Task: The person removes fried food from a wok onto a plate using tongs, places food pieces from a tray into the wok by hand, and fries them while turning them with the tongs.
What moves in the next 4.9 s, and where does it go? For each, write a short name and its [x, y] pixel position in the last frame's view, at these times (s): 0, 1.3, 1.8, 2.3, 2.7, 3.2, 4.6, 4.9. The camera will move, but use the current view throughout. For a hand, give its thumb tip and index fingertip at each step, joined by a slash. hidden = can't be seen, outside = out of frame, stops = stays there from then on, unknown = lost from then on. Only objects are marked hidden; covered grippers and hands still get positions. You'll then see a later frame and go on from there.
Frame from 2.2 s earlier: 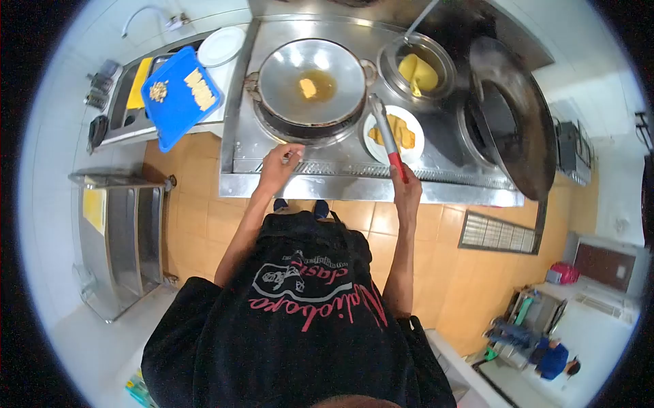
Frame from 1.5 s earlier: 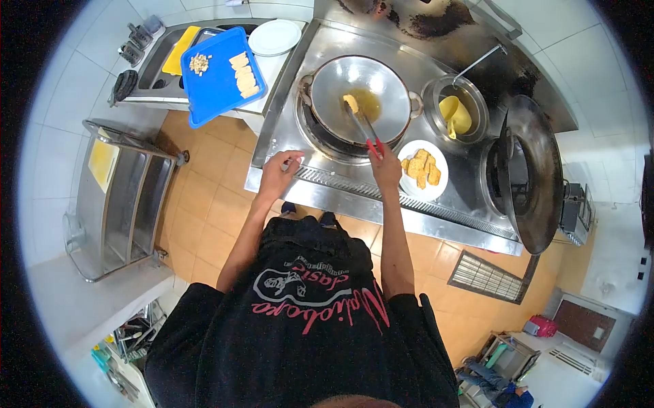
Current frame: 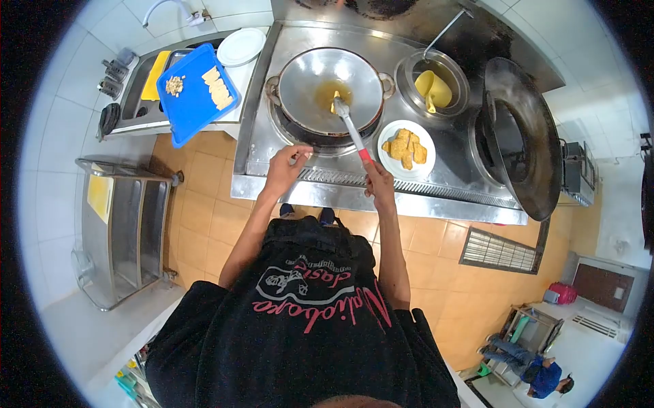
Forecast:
metal tongs with red handle: [354, 134] [422, 181] [424, 172] [338, 120] [257, 98] [223, 99] [310, 93] [342, 114]
golden fried tempeh slice: [335, 102] [421, 144] [424, 145] hidden hidden hidden hidden hidden
pale tempeh slice: [221, 97] [221, 97] [221, 97] [221, 97] [221, 97] [221, 97] [267, 78] [313, 108]
left hand: [307, 153]/[309, 146] [328, 155]/[330, 148] [318, 155]/[320, 149] [270, 147]/[269, 141] [211, 123]/[212, 121] [213, 105]/[212, 101] [255, 78]/[255, 70] [305, 105]/[307, 99]
right hand: [367, 159]/[363, 161] [420, 202]/[424, 199] [422, 194]/[429, 191] [348, 147]/[356, 138] [268, 119]/[279, 110] [225, 114]/[238, 106] [305, 120]/[322, 120] [338, 142]/[351, 143]

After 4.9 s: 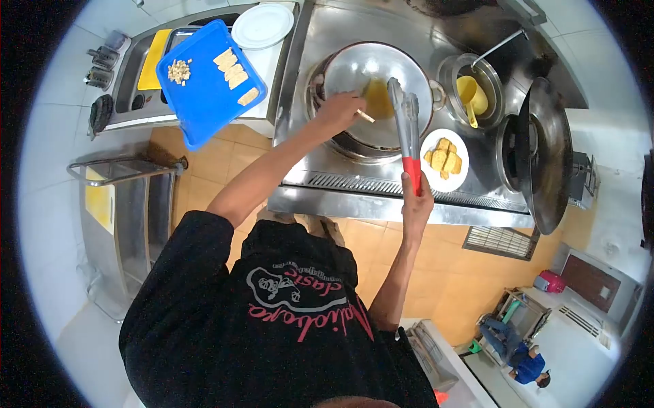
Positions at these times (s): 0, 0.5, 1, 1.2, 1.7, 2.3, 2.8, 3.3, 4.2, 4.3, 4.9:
metal tongs with red handle: [408, 138] [402, 148] [379, 130] [352, 109] [267, 104] [321, 96] [408, 149] [402, 154] [274, 102] [262, 101] [256, 93]
pale tempeh slice: [365, 116] [374, 104] [374, 104] [374, 104] [374, 104] [374, 104] [374, 104] [374, 104] hidden hidden hidden
pale tempeh slice: [247, 97] [247, 97] [247, 97] [247, 97] [251, 96] [252, 69] [374, 122] [371, 113] hidden hidden hidden
left hand: [357, 113]/[360, 107] [339, 94]/[345, 86] [228, 102]/[229, 96] [236, 102]/[235, 96] [250, 103]/[245, 95] [249, 73]/[249, 67] [364, 119]/[369, 114] [339, 93]/[342, 90] [228, 90]/[227, 86] [233, 89]/[229, 81] [232, 81]/[235, 74]
right hand: [405, 172]/[413, 169] [409, 179]/[416, 173] [385, 155]/[390, 152] [363, 146]/[368, 142] [277, 129]/[289, 119] [329, 131]/[342, 123] [411, 179]/[416, 177] [410, 180]/[415, 175] [292, 127]/[300, 121] [277, 122]/[287, 115] [267, 114]/[280, 110]

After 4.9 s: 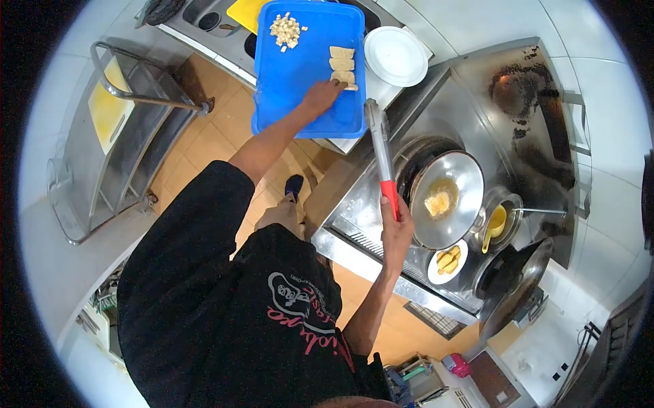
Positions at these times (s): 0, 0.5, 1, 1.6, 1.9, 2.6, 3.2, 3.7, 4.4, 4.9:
metal tongs with red handle: [382, 159] [396, 172] [443, 224] [457, 268] [452, 274] [440, 252] [444, 255] [450, 243] [452, 240] [445, 253]
pale tempeh slice: [347, 87] [343, 80] [395, 129] [432, 231] [430, 226] [452, 228] hidden hidden hidden hidden
left hand: [337, 90]/[343, 83] [335, 77]/[335, 68] [385, 126]/[387, 117] [428, 226]/[434, 223] [425, 219]/[432, 217] [421, 261]/[426, 253] [408, 271]/[414, 264] [404, 266]/[410, 259] [381, 264]/[388, 258] [390, 287]/[392, 278]
right hand: [386, 197]/[391, 191] [395, 210]/[399, 204] [432, 259]/[434, 251] [446, 293]/[446, 286] [444, 296]/[444, 289] [436, 270]/[438, 265] [439, 271]/[442, 266] [444, 258]/[446, 256] [446, 256]/[449, 254] [438, 269]/[444, 264]

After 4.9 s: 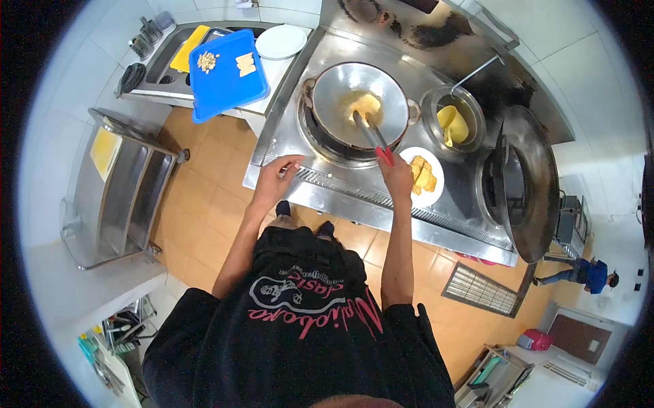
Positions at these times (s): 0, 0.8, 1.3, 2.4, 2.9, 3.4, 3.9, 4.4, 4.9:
metal tongs with red handle: [373, 137] [372, 124] [372, 126] [365, 138] [365, 127] [362, 136] [368, 140] [372, 135] [372, 123]
left hand: [299, 163]/[300, 157] [281, 164]/[284, 156] [284, 163]/[287, 156] [318, 156]/[323, 147] [308, 158]/[312, 150] [306, 160]/[310, 151] stops
right hand: [377, 157]/[387, 154] [373, 142]/[384, 143] [377, 141]/[386, 143] [368, 155]/[377, 153] [370, 144]/[380, 145] [366, 153]/[375, 152] [372, 157]/[381, 156] [375, 153]/[383, 153] [372, 141]/[383, 142]

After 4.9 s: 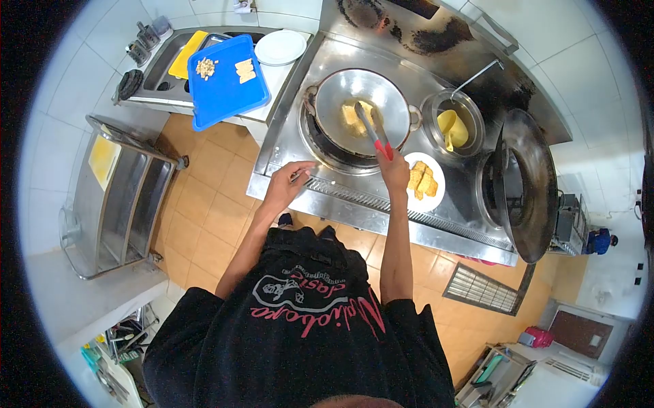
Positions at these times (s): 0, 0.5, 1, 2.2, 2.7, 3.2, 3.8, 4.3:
metal tongs with red handle: [375, 131] [366, 136] [371, 146] [377, 147] [376, 143] [364, 130] [366, 137] [376, 148]
right hand: [376, 149]/[387, 149] [370, 154]/[379, 156] [375, 165]/[384, 164] [379, 166]/[387, 166] [377, 160]/[385, 163] [367, 148]/[377, 149] [367, 155]/[376, 154] [379, 165]/[386, 165]

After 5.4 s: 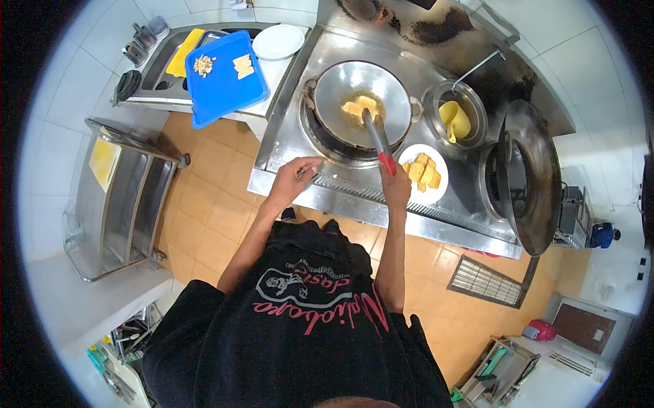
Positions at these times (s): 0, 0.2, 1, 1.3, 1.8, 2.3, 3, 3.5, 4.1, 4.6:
metal tongs with red handle: [379, 141] [381, 142] [379, 141] [379, 140] [379, 139] [374, 139] [367, 131] [378, 136] [376, 129] [369, 123]
right hand: [381, 162]/[388, 163] [383, 161]/[390, 161] [382, 161]/[390, 163] [380, 161]/[390, 162] [380, 160]/[389, 160] [377, 158]/[384, 160] [367, 150]/[376, 151] [379, 154]/[388, 157] [375, 148]/[384, 151] [371, 141]/[382, 142]

